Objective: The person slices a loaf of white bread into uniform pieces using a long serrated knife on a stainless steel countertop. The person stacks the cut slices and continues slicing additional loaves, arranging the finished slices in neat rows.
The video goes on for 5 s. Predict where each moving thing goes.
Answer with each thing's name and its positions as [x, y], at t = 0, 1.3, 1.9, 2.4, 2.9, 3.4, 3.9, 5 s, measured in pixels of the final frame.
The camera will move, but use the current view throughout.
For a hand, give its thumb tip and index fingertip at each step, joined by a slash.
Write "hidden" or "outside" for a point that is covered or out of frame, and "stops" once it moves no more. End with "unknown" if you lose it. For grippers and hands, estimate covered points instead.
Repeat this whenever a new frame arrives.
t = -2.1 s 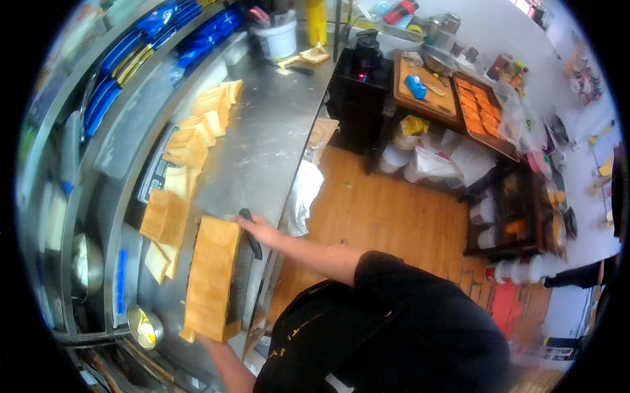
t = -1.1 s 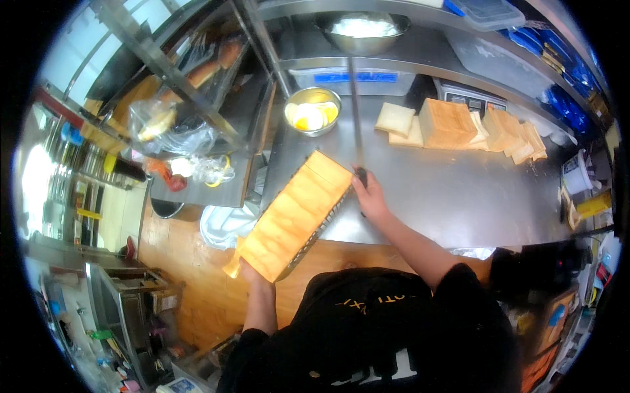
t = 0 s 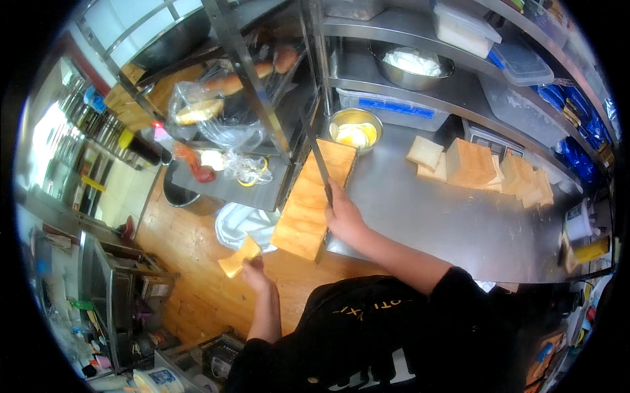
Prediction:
long serrated knife with black handle: [317, 157] [312, 183] stops
thin piece of bread crust: [239, 257] [400, 252] [416, 339] outside [418, 381] stops
left hand: [244, 258]/[251, 255] [279, 191]/[275, 197] [350, 195]/[351, 186] [413, 216]/[413, 215] [396, 159]/[389, 166] [404, 160]/[397, 154] [421, 147]/[425, 147] [417, 147]/[424, 149]
right hand: [328, 206]/[333, 179] [472, 286]/[478, 282] unknown

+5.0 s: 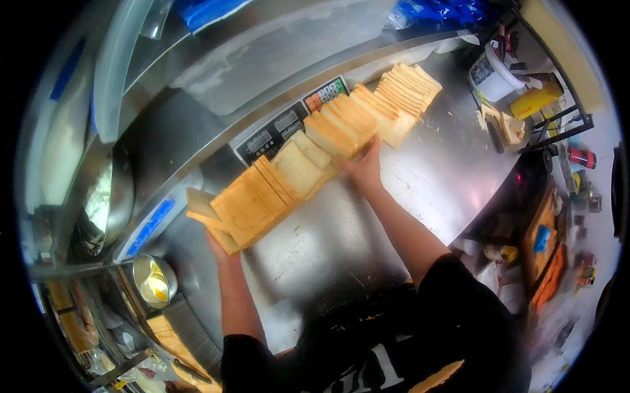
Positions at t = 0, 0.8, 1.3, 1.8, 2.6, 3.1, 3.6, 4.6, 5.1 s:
long serrated knife with black handle: [179, 365] [179, 365] [179, 365] [179, 365] [183, 353] [490, 199] [510, 183] [494, 177] [488, 188]
long row of partly sliced bread: [256, 201] [403, 219] [459, 161] stops
left hand: [204, 221]/[216, 206] [312, 230]/[330, 212] [374, 178]/[382, 166] [304, 269]/[298, 263] [190, 351]/[185, 343] [476, 261]/[476, 250] [474, 155]/[473, 142] [468, 162]/[463, 156] [464, 167]/[462, 155]
right hand: [335, 159]/[365, 132] [440, 197]/[458, 181] [482, 153]/[494, 138] [490, 167]/[491, 162] [400, 278]/[391, 278] [475, 272]/[469, 269] [506, 229]/[506, 224] [489, 208]/[491, 186] [492, 235]/[493, 212]

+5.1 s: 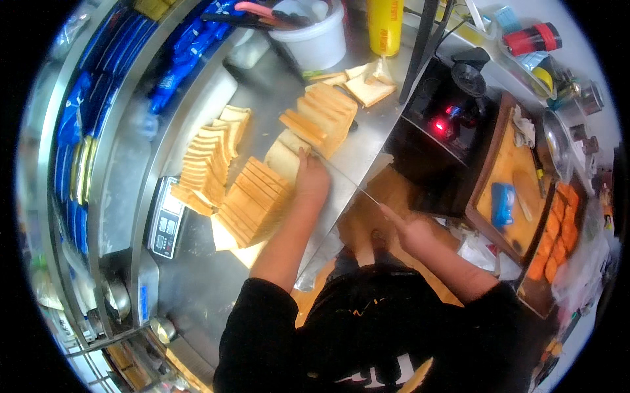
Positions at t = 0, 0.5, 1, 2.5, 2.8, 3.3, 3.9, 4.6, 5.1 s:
long serrated knife with black handle: [354, 185] [385, 205] [351, 171] [341, 153] [347, 158] [354, 165] [395, 196] [362, 158] [337, 147]
left hand: [317, 174]/[314, 159] [308, 154]/[310, 139] [312, 163]/[311, 142] [313, 153]/[316, 139] [318, 153]/[323, 139] [344, 167]/[351, 157] [338, 143]/[340, 126] [311, 147]/[305, 131] [327, 148]/[326, 141]
right hand: [400, 233]/[383, 208] [425, 262]/[420, 239] [393, 220]/[380, 193] [367, 184]/[350, 158] [380, 197]/[362, 170] [378, 197]/[359, 170] [428, 247]/[424, 223] [389, 198]/[378, 170] [356, 174]/[337, 151]

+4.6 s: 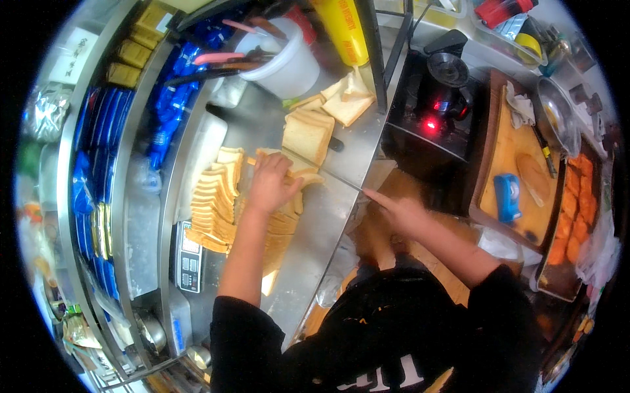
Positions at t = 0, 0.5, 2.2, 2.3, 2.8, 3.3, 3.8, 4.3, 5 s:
long serrated knife with black handle: [346, 183] [325, 174] [359, 168] [344, 172] [324, 168] [349, 180] [404, 212] [364, 173] [330, 167]
left hand: [299, 179]/[290, 165] [318, 175]/[316, 167] [306, 161]/[303, 147] [303, 173]/[298, 158] [318, 169]/[321, 156] [323, 170]/[326, 159] [321, 163]/[323, 139] [308, 169]/[305, 156] [330, 169]/[333, 154]
right hand: [386, 213]/[368, 189] [352, 193]/[329, 174] [406, 221]/[397, 190] [393, 216]/[378, 188] [356, 192]/[332, 170] [398, 216]/[372, 190] [452, 258]/[442, 234] [406, 224]/[398, 195] [362, 195]/[340, 170]

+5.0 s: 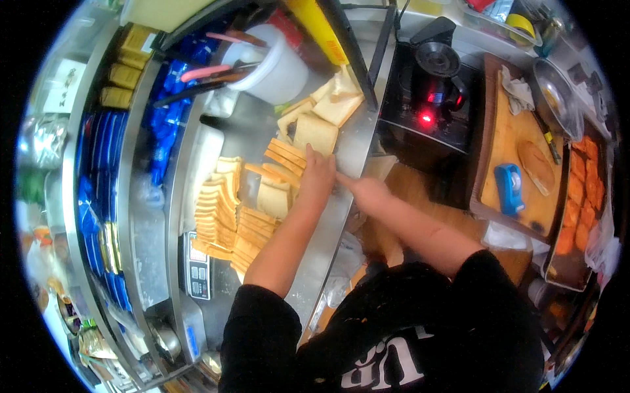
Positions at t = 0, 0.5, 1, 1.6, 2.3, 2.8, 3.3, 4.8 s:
long serrated knife with black handle: [325, 170] [384, 201] [340, 207] [344, 193] [331, 205] [351, 185] [311, 218] [318, 214]
long row of partly sliced bread: [254, 236] [254, 236] [254, 236] [254, 236] [268, 235] [269, 232] [260, 243] [260, 245]
left hand: [326, 172]/[328, 156] [324, 171]/[328, 158] [273, 230]/[257, 214] [300, 188]/[289, 172] [241, 247]/[226, 246] [246, 253]/[238, 251] [281, 236]/[271, 220] [280, 239]/[265, 224]
right hand: [360, 195]/[336, 172] [443, 241]/[423, 216] [399, 242]/[384, 222] [396, 232]/[380, 208] [380, 235]/[361, 214] [401, 229]/[386, 206] [358, 246]/[338, 228] [372, 246]/[352, 225]

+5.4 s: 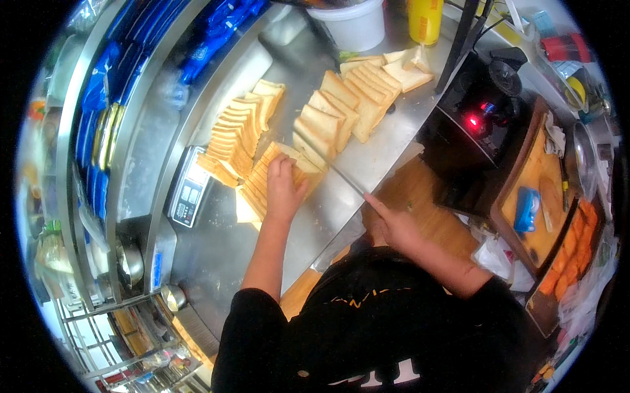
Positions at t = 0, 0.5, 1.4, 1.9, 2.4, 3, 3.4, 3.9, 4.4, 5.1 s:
long serrated knife with black handle: [338, 170] [320, 168] [346, 193] [365, 204] [417, 217] [406, 208] [370, 164] [337, 172] [306, 175] [381, 219]
long row of partly sliced bread: [276, 182] [274, 180] [274, 184] [274, 184] [274, 184] [274, 184] [274, 184] [270, 191] [266, 191] [272, 190]
white bread slice: hidden hidden [353, 167] [353, 167] [353, 167] [364, 164] [313, 134] stops
white bread slice: hidden hidden [330, 184] [332, 180] [336, 176] [353, 172] [303, 136] stops
left hand: [304, 180]/[294, 162] [307, 182]/[297, 162] [341, 213]/[329, 201] [351, 202]/[342, 199] [353, 202]/[342, 202] [353, 191]/[349, 193] [307, 165]/[308, 162] [288, 186]/[284, 172] [297, 191]/[289, 174] [298, 185]/[283, 168]
right hand: [378, 222]/[369, 194] [358, 210]/[341, 184] [381, 238]/[374, 203] [405, 245]/[392, 219] [455, 272]/[450, 248] [441, 251]/[434, 226] [411, 202]/[398, 175] [390, 223]/[378, 193] [346, 209]/[325, 187] [434, 261]/[420, 241]

